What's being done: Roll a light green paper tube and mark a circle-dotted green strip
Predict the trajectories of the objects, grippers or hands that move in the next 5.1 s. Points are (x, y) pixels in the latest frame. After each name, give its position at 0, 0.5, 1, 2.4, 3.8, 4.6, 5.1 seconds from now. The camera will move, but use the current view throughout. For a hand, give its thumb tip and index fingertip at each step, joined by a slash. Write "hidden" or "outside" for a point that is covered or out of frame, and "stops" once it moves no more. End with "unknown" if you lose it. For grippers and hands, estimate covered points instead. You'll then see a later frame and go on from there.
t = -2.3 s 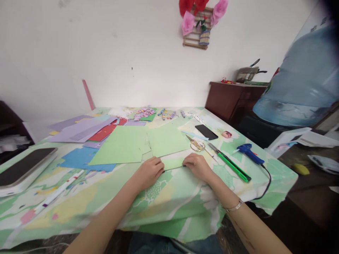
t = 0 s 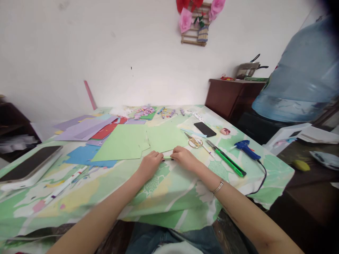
left hand: (163, 159)/(162, 161) (159, 154)/(158, 158) (160, 157)/(159, 160) (157, 154)/(157, 157) (163, 160)/(164, 157) (160, 157)/(164, 154) (161, 156)/(162, 154)
right hand: (174, 157)/(173, 161) (174, 155)/(171, 157) (172, 154)/(172, 155) (173, 155)/(173, 158) (165, 161)/(168, 157) (167, 159)/(170, 157) (169, 157)/(170, 156)

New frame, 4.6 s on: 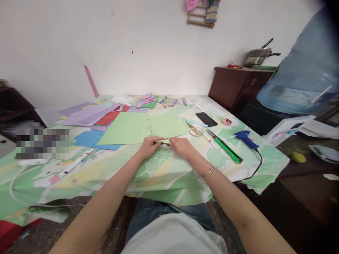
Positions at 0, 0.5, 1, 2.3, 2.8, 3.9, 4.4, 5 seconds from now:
right hand: (169, 145)/(171, 143) (170, 143)/(171, 143) (173, 142)/(172, 144) (174, 143)/(170, 141) (176, 142)/(172, 139) (181, 139)/(177, 137) (168, 142)/(164, 142) (165, 144)/(165, 146)

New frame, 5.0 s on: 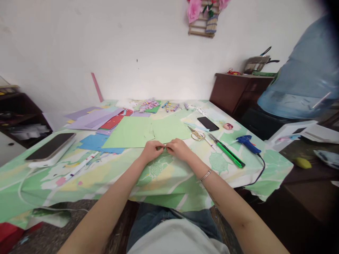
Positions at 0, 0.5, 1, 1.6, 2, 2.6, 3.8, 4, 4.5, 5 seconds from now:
light green paper strip: (165, 147) (164, 147) (165, 146) (167, 146) (171, 150) (172, 149) (180, 151) (181, 151) (182, 151) (178, 153)
left hand: (162, 148)/(166, 148) (162, 148)/(162, 152) (161, 148)/(162, 152) (161, 148)/(160, 152) (166, 147)/(166, 150) (169, 148)/(168, 151) (176, 148)/(178, 151) (176, 148)/(177, 152) (181, 148)/(181, 151) (175, 158)/(177, 152)
right hand: (168, 148)/(167, 150) (168, 147)/(168, 150) (170, 146)/(170, 149) (174, 145)/(174, 147) (177, 148)/(174, 150) (178, 148)/(178, 150) (187, 148)/(187, 151) (190, 148)/(190, 150) (188, 149)/(189, 151) (184, 155)/(182, 150)

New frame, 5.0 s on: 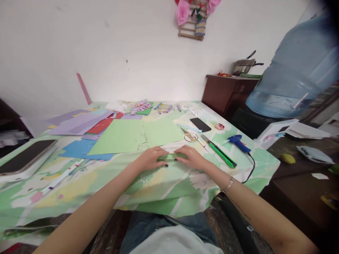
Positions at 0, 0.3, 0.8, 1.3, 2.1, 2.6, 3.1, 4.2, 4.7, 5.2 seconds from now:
light green paper strip: (171, 157) (169, 159) (168, 161) (167, 162) (163, 162) (161, 162) (160, 162) (160, 164) (157, 139) (157, 132)
left hand: (168, 162)/(170, 155) (165, 161)/(165, 162) (164, 161)/(165, 160) (161, 162)/(163, 162) (154, 160)/(157, 161) (155, 162)/(155, 161) (154, 164)/(155, 164) (153, 164)/(159, 165) (159, 137)/(161, 137) (157, 134)/(161, 135)
right hand: (177, 158)/(175, 153) (174, 162)/(171, 157) (174, 162)/(171, 159) (175, 163)/(171, 159) (174, 163)/(169, 160) (170, 163)/(165, 161) (168, 163)/(164, 165) (168, 167)/(164, 169) (164, 146)/(160, 145) (168, 132)/(166, 125)

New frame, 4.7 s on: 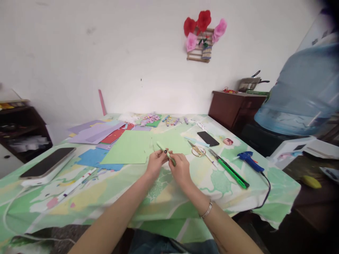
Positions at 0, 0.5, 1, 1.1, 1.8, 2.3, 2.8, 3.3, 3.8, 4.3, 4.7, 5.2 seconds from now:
light green paper strip: (166, 152) (166, 145) (170, 158) (170, 159) (172, 160) (171, 156) (171, 158) (169, 164) (168, 167) (172, 164) (173, 160) (175, 158)
left hand: (168, 150)/(169, 150) (167, 147)/(170, 148) (167, 158)/(172, 163) (168, 159)/(172, 166) (172, 160)/(175, 168) (172, 158)/(176, 160) (171, 158)/(172, 168) (169, 162)/(171, 171) (170, 170)/(174, 174) (169, 175)/(174, 174) (168, 170)/(172, 169) (164, 168)/(162, 164)
right hand: (172, 159)/(168, 158) (178, 146)/(176, 140) (175, 156)/(173, 148) (175, 159)/(172, 151) (174, 154)/(174, 154) (171, 146)/(172, 146) (172, 148)/(171, 147) (173, 151)/(168, 150) (173, 151)/(170, 148) (178, 147)/(177, 143) (182, 145)/(182, 142) (190, 150)/(189, 146)

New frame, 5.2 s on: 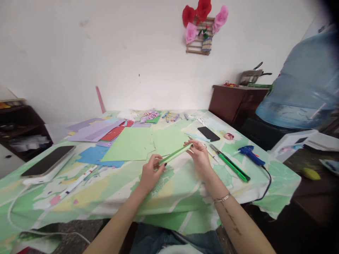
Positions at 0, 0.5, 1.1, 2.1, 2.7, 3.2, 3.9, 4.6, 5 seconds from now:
light green paper strip: (175, 154) (173, 164) (173, 166) (171, 164) (173, 165) (176, 165) (183, 164) stops
left hand: (165, 164)/(162, 160) (167, 169)/(168, 170) (165, 169)/(166, 170) (162, 170)/(165, 172) (164, 169)/(168, 171) (165, 171)/(167, 170) (175, 167)/(178, 168) unknown
right hand: (191, 146)/(190, 142) (171, 166)/(169, 169) (173, 168)/(171, 171) (174, 168)/(170, 170) (178, 168)/(173, 170) (187, 167)/(181, 168) (191, 167)/(188, 168) (197, 166)/(193, 168) (195, 167)/(189, 168)

